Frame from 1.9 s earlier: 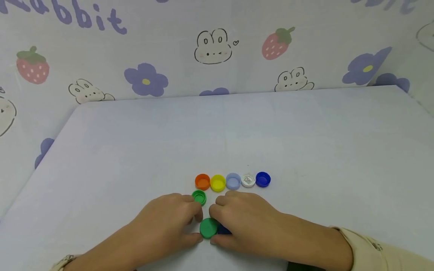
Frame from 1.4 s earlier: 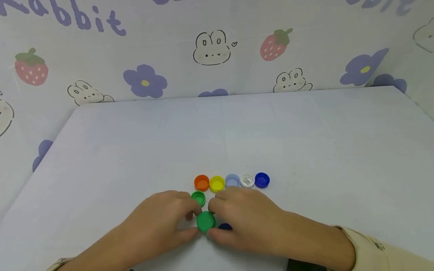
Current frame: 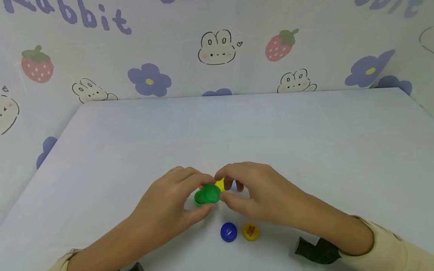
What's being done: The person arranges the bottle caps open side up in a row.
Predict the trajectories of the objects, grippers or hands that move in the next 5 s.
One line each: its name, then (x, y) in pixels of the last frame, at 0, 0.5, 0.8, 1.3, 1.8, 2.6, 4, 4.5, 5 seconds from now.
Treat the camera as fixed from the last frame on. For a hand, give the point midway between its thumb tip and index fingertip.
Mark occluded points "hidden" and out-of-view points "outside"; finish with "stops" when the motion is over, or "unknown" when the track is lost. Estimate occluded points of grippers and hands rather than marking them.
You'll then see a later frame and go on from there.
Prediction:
large green bottle cap: (211, 193) (219, 206) (218, 204) (219, 198) stops
dark blue bottle cap with white print: (229, 232) (229, 232) (229, 232) (229, 232) (229, 232) (230, 232) (222, 186) (221, 182) (229, 190)
left hand: (217, 190) (220, 205) (219, 204) (219, 200) (218, 219) (227, 227) (227, 187) (226, 181) (233, 189)
right hand: (222, 186) (231, 206) (234, 204) (236, 202) (239, 215) (240, 227) (227, 191) (230, 176) (236, 191)

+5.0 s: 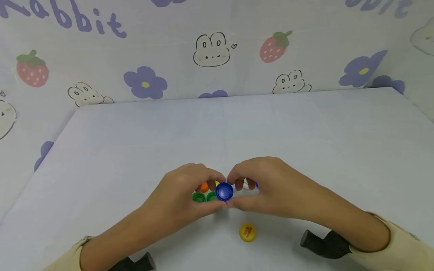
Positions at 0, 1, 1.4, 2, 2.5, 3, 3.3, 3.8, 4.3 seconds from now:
dark blue bottle cap with white print: (224, 191) (230, 198) stops
yellow bottle cap with red print: (248, 232) (248, 232) (248, 232) (248, 232) (248, 232) (246, 232) (245, 228) (244, 198) (238, 173)
left hand: (228, 190) (231, 198) (232, 197) (235, 222) (239, 224) (240, 224) (241, 220) (241, 196) (239, 171)
right hand: (231, 192) (240, 199) (243, 198) (264, 212) (254, 225) (254, 226) (254, 222) (250, 199) (243, 173)

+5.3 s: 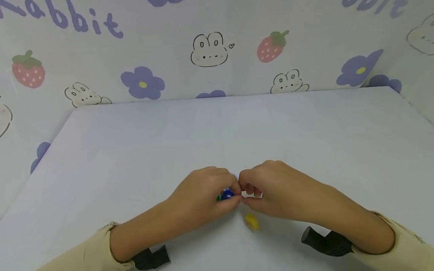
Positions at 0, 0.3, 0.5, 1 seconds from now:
yellow bottle cap with red print: (252, 221) (246, 254) (247, 252) (245, 228)
left hand: (241, 192) (238, 214) (231, 225) (233, 217)
right hand: (246, 194) (249, 229) (247, 247) (246, 222)

